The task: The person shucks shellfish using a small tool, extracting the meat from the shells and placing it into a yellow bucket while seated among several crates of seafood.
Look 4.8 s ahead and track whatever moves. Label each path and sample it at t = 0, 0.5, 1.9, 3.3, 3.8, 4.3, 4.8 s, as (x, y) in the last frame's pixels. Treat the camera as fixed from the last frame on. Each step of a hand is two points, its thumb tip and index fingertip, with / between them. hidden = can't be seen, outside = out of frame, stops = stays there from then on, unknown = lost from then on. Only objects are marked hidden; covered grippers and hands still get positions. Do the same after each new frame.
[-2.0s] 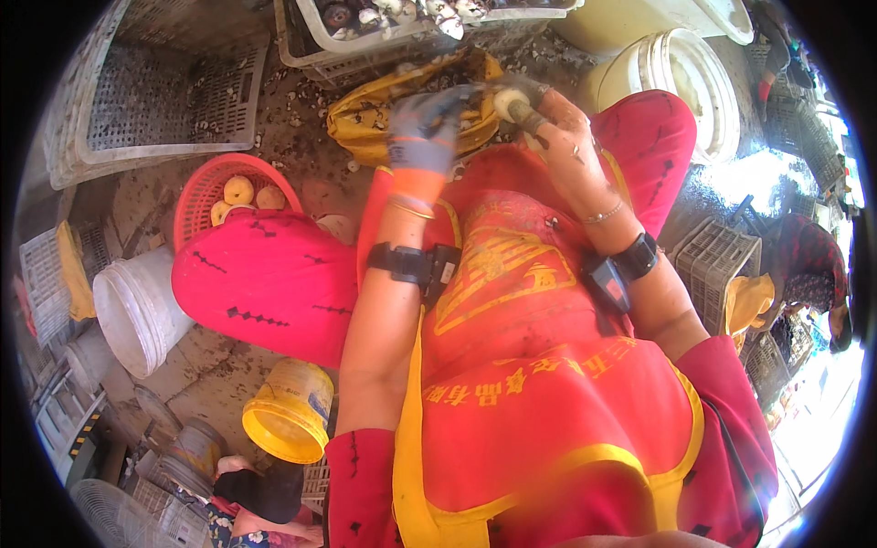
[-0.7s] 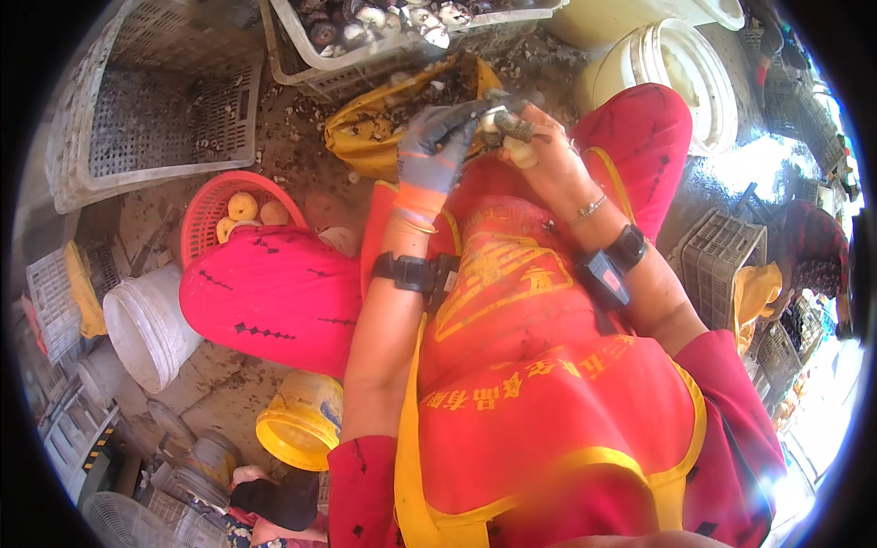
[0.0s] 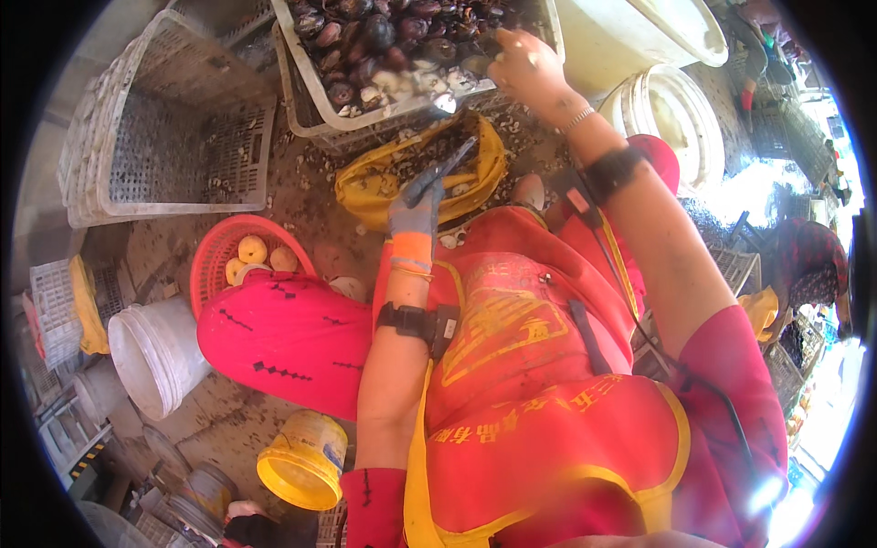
small peeling knife: (458, 155) (456, 139) (467, 157) (432, 157) (485, 161) (481, 168) (447, 150)
handful of peeled water chestnuts: (508, 195) (498, 187) (523, 174) (537, 210) (536, 168) (524, 191) (498, 193)
dark-skinned water chestnut: (489, 45) (470, 175) (494, 166) (505, 199) (514, 151) (499, 175) hidden
left hand: (438, 182)/(433, 170) (450, 173)/(461, 165) (445, 176)/(447, 161) (423, 178)/(423, 164) (450, 184)/(463, 167) (461, 186)/(461, 171) (468, 192)/(470, 178)
right hand: (492, 64)/(497, 48) (483, 183)/(478, 158) (505, 184)/(496, 160) (512, 214)/(494, 180) (514, 169)/(515, 138) (503, 200)/(493, 173) (481, 209)/(479, 174)

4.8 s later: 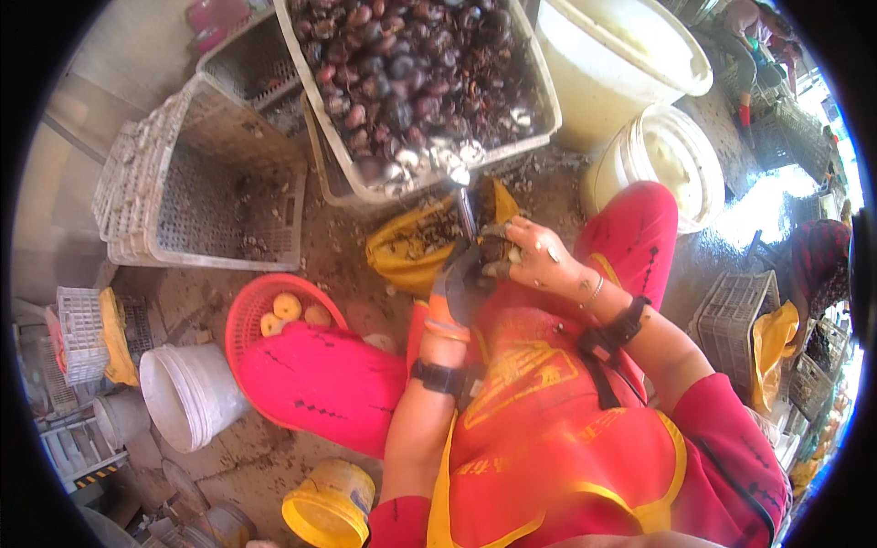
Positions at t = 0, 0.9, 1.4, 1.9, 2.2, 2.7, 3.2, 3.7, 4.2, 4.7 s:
small peeling knife: (466, 216) (497, 217) (492, 224) (513, 241) (504, 233) (481, 225) (505, 228) (498, 227) (492, 225) (500, 233)
handful of peeled water chestnuts: (513, 253) (545, 219) (518, 269) (530, 244) (532, 240) (534, 262) stops
dark-skinned water chestnut: (491, 249) (524, 206) (505, 265) (512, 249) (514, 235) (510, 234) (512, 221) (515, 229) (515, 234) (513, 240)
left hand: (486, 254)/(488, 240) (470, 243)/(465, 225) (471, 250)/(472, 236) (474, 250)/(486, 235) (473, 250)/(484, 234) (463, 248)/(466, 228) (480, 247)/(482, 232) (477, 243)/(482, 227) (481, 244)/(484, 228) (483, 247)/(482, 233)
right hand: (498, 268)/(495, 238) (521, 223)/(522, 198) (507, 277)/(502, 258) (514, 260)/(509, 239) (515, 256)/(508, 227) (536, 234)/(520, 226) (535, 228)/(518, 222) (520, 236)/(514, 221) (540, 224)/(516, 221) (537, 231)/(518, 228)

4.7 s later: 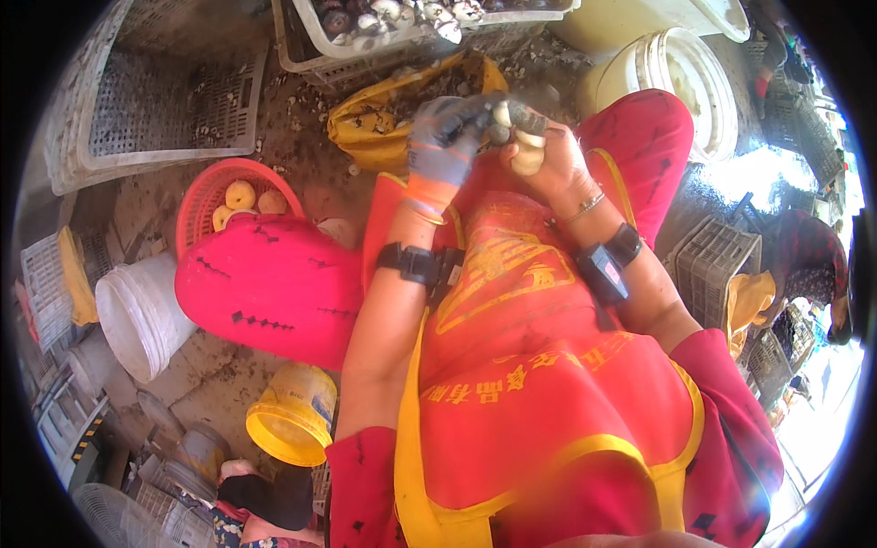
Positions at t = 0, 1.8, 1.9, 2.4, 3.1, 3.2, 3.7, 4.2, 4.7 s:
small peeling knife: (488, 104) (494, 104) (452, 95) (479, 99) (483, 105) (473, 103) (507, 114) (459, 97) (449, 82)
left hand: (466, 118)/(466, 102) (461, 118)/(469, 100) (441, 120)/(439, 100) (459, 122)/(461, 106) (460, 121)/(469, 106) (456, 123)/(459, 107) (481, 135)/(490, 120) (444, 120)/(449, 101) (427, 114)/(422, 96)
right hand: (533, 109)/(510, 102) (529, 115)/(508, 100) (524, 116)/(502, 108) (527, 114)/(512, 106) (513, 124)/(495, 114) (521, 122)/(504, 114) (505, 134)/(490, 125) (530, 130)/(504, 108) (520, 126)/(497, 108)

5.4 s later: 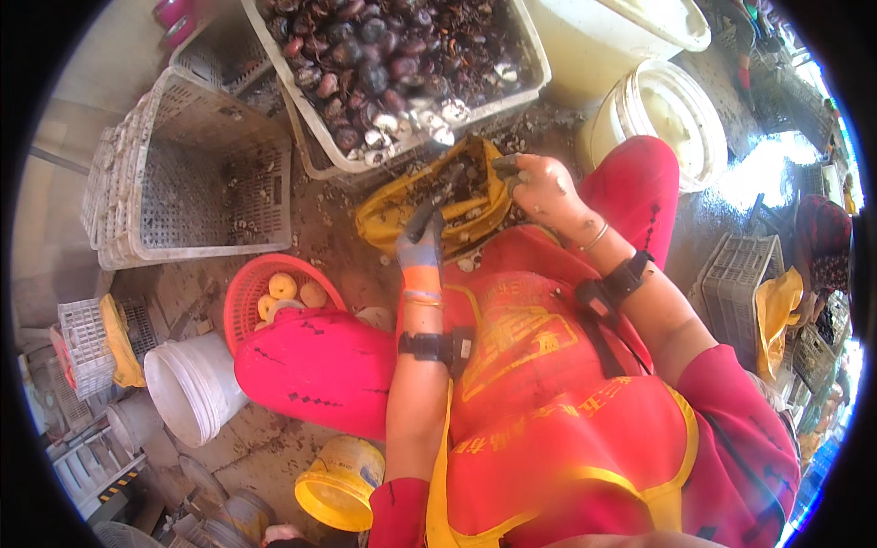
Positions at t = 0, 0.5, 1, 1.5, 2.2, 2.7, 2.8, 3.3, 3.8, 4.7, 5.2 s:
small peeling knife: (438, 196) (449, 185) (433, 178) (461, 181) (496, 203) (450, 194) (495, 200) (468, 176) (459, 183) (484, 195) (478, 201)
handful of peeled water chestnuts: (521, 178) (515, 191) (508, 203) (501, 217) (531, 200) (536, 202) (531, 204) (506, 213) (530, 195) (519, 221) (526, 205)
dark-skinned water chestnut: hidden (427, 21) (469, 89) (480, 215) (508, 198) (503, 198) (501, 195) hidden hidden hidden hidden
dark-skinned water chestnut: hidden hidden hidden hidden hidden hidden hidden (486, 216) (508, 186) (505, 219) (500, 202)
left hand: (437, 216)/(433, 206) (437, 212)/(432, 199) (422, 203)/(437, 199) (476, 221)/(471, 203) (474, 215)/(477, 201) (446, 213)/(444, 199) (472, 210)/(476, 197) (477, 214)/(482, 204) (442, 212)/(441, 199) (470, 215)/(468, 203) (465, 217)/(473, 202)
right hand: (510, 182)/(504, 171) (423, 30)/(448, 16) (480, 98)/(456, 80) (486, 232)/(474, 204) (513, 209)/(501, 188) (512, 215)/(505, 196) (506, 211)/(501, 193) (498, 227)/(492, 203) (513, 211)/(504, 189) (513, 233)/(500, 221) (518, 222)/(508, 199)

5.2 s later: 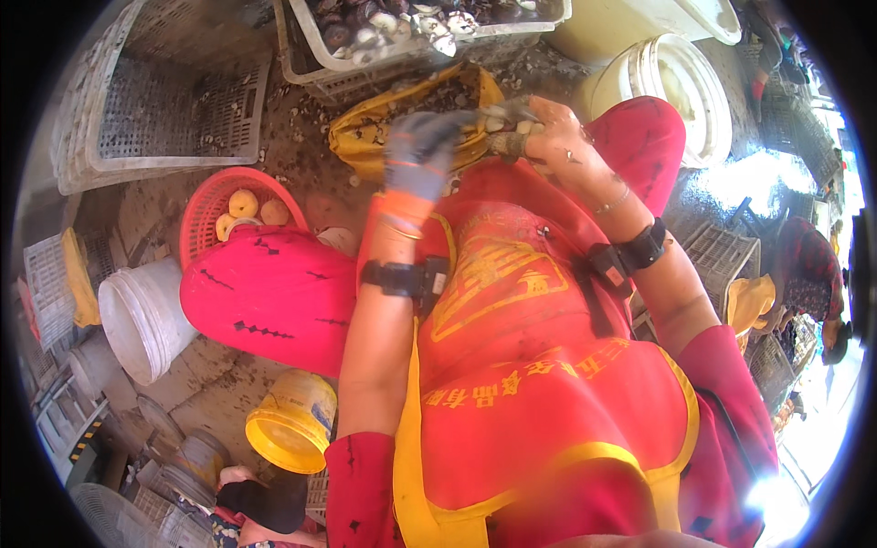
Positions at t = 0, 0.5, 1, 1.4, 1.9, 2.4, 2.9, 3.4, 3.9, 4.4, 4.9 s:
small peeling knife: (473, 116) (434, 104) (453, 100) (508, 114) (430, 104) (437, 103) (415, 110) (516, 119) (467, 111) stops
handful of peeled water chestnuts: (523, 132) (530, 134) (527, 154) (521, 155) (497, 148) (506, 144) (530, 149) (523, 160) stops
dark-skinned water chestnut: (495, 123) (502, 115) (500, 109) (503, 124) (497, 111) (492, 98) (507, 107) (503, 121) stops
left hand: (455, 132)/(467, 116) (418, 134)/(420, 118) (441, 129)/(448, 107) (467, 129)/(479, 111) (423, 129)/(422, 106) (438, 123)/(435, 98) (423, 127)/(420, 110) (472, 139)/(494, 119) (451, 133)/(453, 119) (442, 134)/(446, 114) (458, 131)/(459, 114)
right hand: (513, 147)/(504, 123) (509, 130)/(501, 107) (528, 117)/(511, 119) (522, 117)/(505, 114) (501, 113)/(508, 116) (513, 116)/(498, 103) (539, 106)/(512, 104) (529, 118)/(501, 111) (530, 120)/(504, 116) (520, 125)/(504, 110) (532, 120)/(514, 124)

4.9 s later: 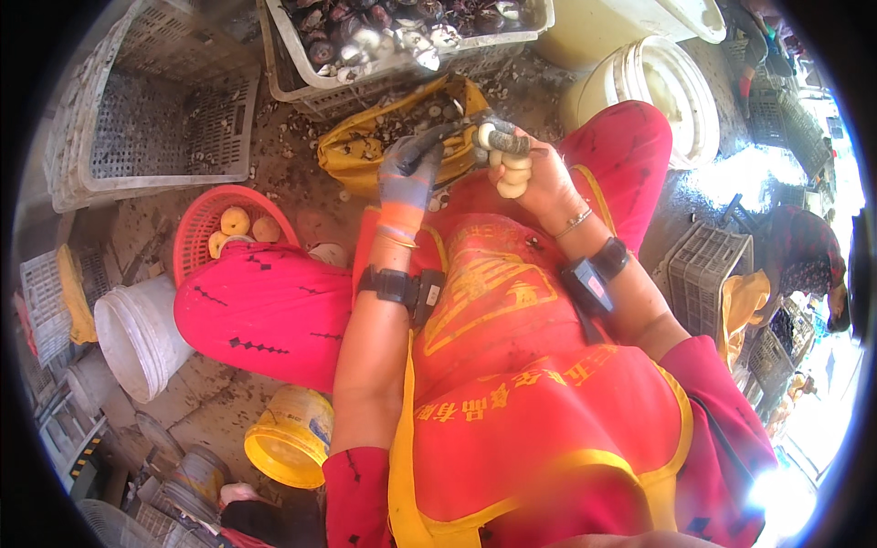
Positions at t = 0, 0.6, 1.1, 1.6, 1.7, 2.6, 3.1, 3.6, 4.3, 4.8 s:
small peeling knife: (455, 126) (485, 134) (460, 148) (457, 154) (452, 153) (456, 140) (443, 95) (447, 113) (467, 126) (458, 127)
handful of peeled water chestnuts: (513, 171) (510, 176) (540, 164) outside hidden hidden hidden hidden hidden hidden
dark-skinned water chestnut: (485, 136) (485, 144) (515, 125) hidden hidden hidden hidden hidden hidden hidden
dark-skinned water chestnut: hidden hidden hidden hidden hidden (490, 18) (456, 140) (461, 152) (487, 135) (483, 137)
left hand: (443, 145)/(444, 127) (454, 153)/(459, 139) (441, 162)/(443, 153) (444, 166)/(448, 156) (436, 168)/(438, 157) (440, 154)/(441, 142) (431, 140)/(426, 123) (444, 146)/(445, 136) (444, 144)/(444, 131) (437, 140)/(438, 124)
right hand: (516, 131)/(498, 136) (500, 147)/(489, 136) (545, 131)/(521, 118) unknown

